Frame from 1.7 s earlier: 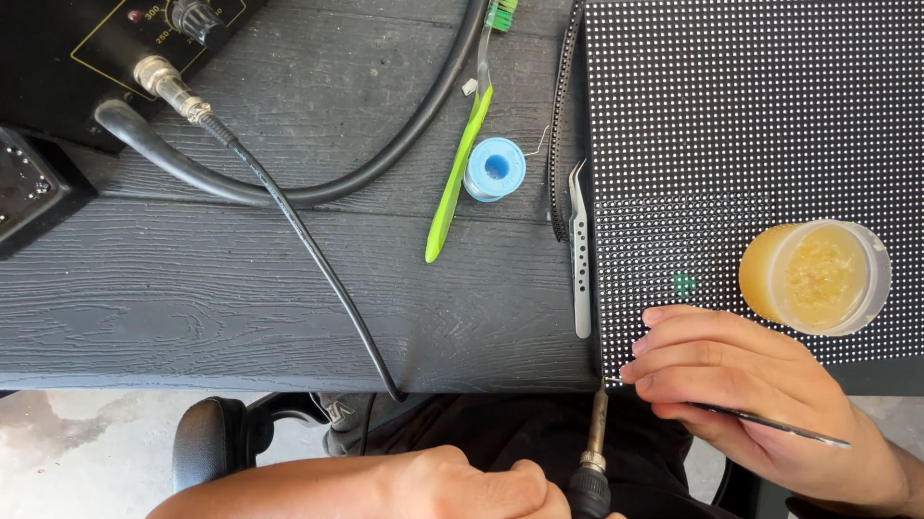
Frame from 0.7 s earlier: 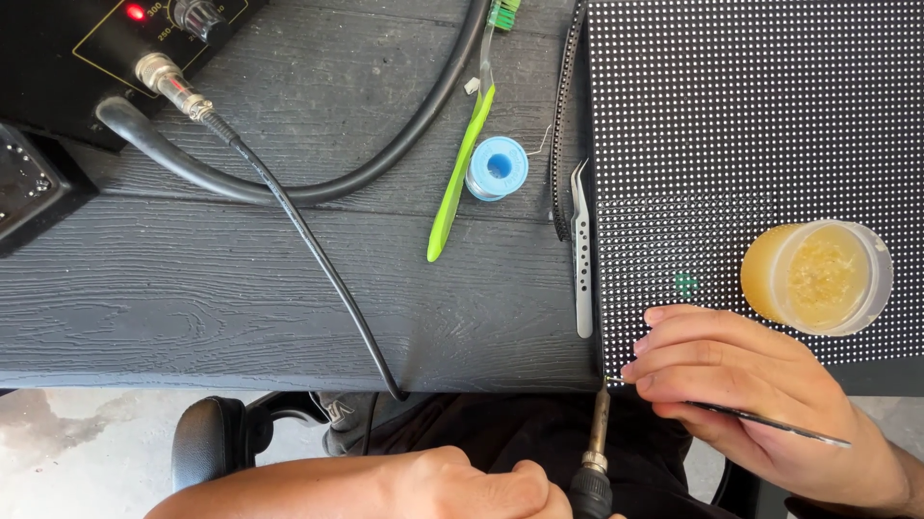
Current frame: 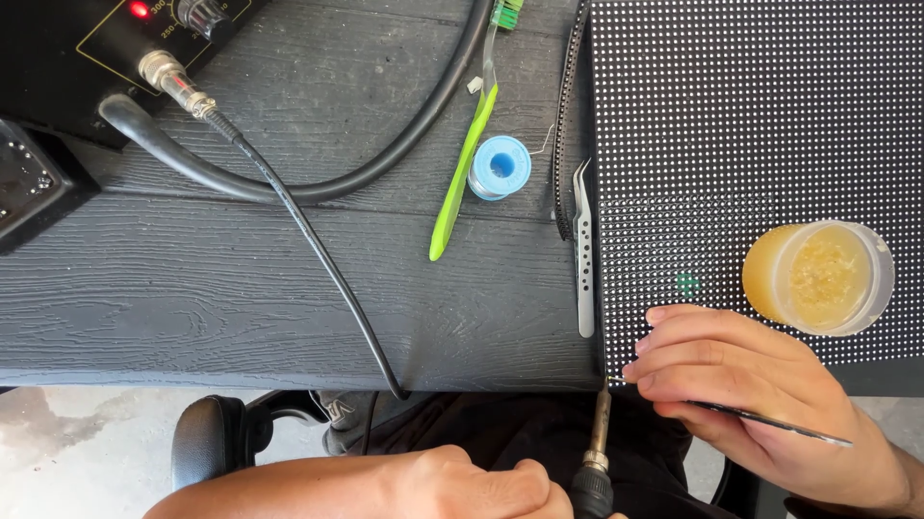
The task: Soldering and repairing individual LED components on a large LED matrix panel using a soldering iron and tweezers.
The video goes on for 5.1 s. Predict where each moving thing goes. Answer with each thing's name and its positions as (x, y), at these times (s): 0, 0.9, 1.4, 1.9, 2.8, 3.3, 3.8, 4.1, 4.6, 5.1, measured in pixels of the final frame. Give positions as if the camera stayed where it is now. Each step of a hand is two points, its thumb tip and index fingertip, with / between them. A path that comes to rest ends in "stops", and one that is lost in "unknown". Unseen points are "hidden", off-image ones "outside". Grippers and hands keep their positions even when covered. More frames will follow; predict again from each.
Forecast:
left hand: (491, 458)/(572, 476) (514, 460)/(568, 477) (491, 454)/(574, 473) (496, 463)/(585, 476) (504, 467)/(584, 479) (493, 464)/(561, 487) (484, 463)/(535, 492) (502, 467)/(595, 481) (511, 470)/(577, 483) (487, 466)/(571, 480)

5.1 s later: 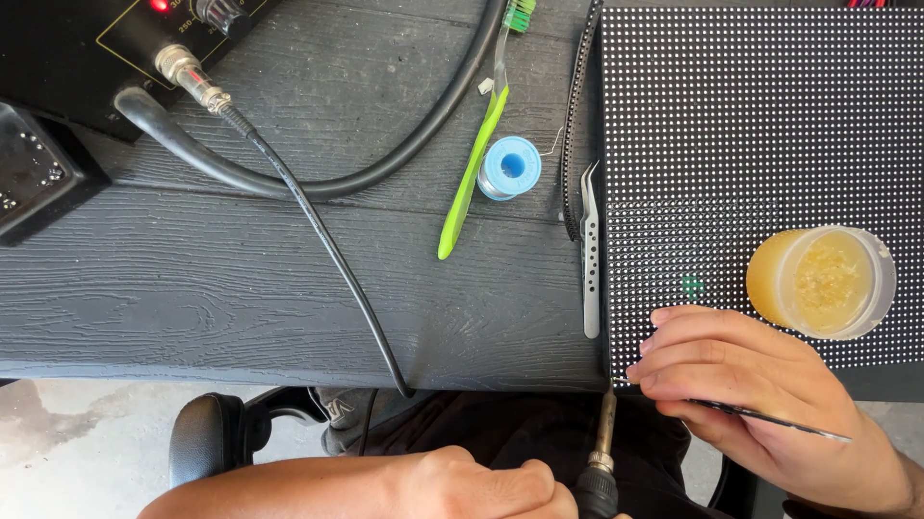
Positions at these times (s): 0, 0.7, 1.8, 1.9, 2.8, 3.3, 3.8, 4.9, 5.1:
left hand: (500, 463)/(582, 478) (523, 475)/(553, 489) (520, 477)/(557, 486) (523, 478)/(557, 484) (533, 481)/(569, 481) (539, 483)/(519, 515) (538, 483)/(522, 518) (533, 473)/(535, 510) (538, 477)/(541, 509)

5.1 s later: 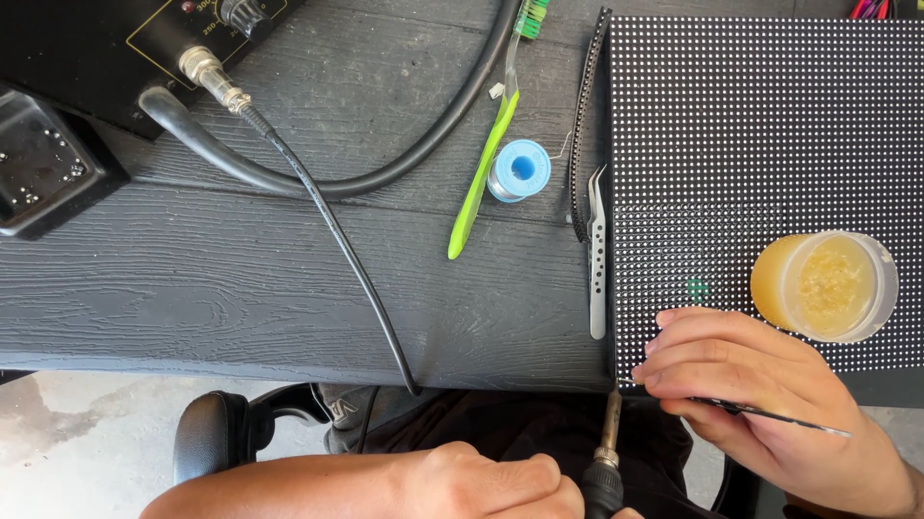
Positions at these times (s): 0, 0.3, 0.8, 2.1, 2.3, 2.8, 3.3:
soldering iron with black handle: (605, 461) (605, 461) (605, 461) (604, 462) (604, 463) (596, 478) (568, 482)
slim dark metal tweezers: (758, 412) (758, 412) (758, 412) (755, 411) (756, 411) (756, 412) (828, 404)
left hand: (546, 470)/(548, 504) (547, 470)/(545, 505) (550, 469)/(543, 500) (548, 476)/(539, 505) (544, 473)/(538, 506) (505, 471)/outside (479, 466)/outside
right hand: (671, 406)/(648, 387) (669, 407)/(648, 390) (669, 408)/(647, 389) (670, 408)/(646, 389) (670, 408)/(646, 389) (673, 407)/(649, 388) (727, 408)/(692, 390)

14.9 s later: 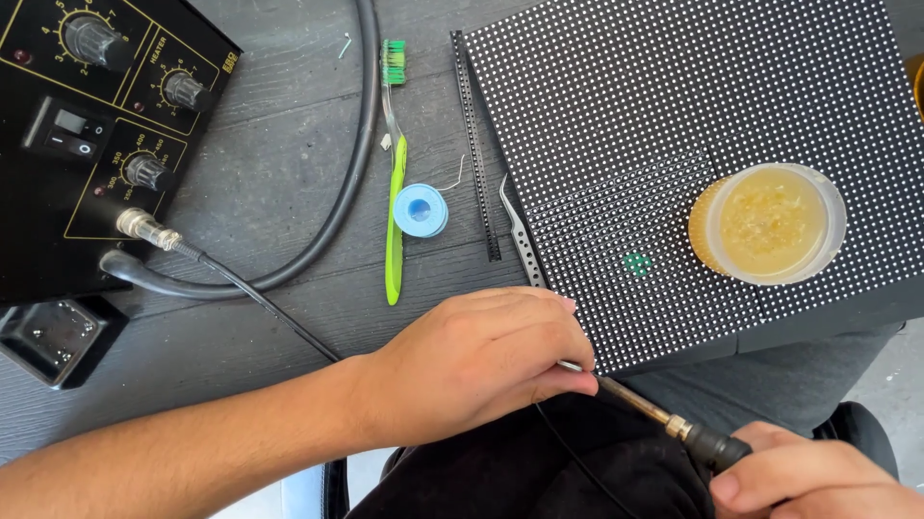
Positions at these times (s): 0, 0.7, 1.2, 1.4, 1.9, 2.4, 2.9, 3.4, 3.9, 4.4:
soldering iron with black handle: (684, 431) (681, 433) (682, 432) (670, 451) (677, 442) (677, 442) (686, 424) (692, 413) (672, 447) (692, 415)
right hand: (763, 506)/outside outside outside outside/(683, 510) outside/(704, 502) outside/(705, 501) (780, 498)/(807, 509) (808, 482)/(827, 488) outside/(696, 503) (789, 477)/(821, 491)

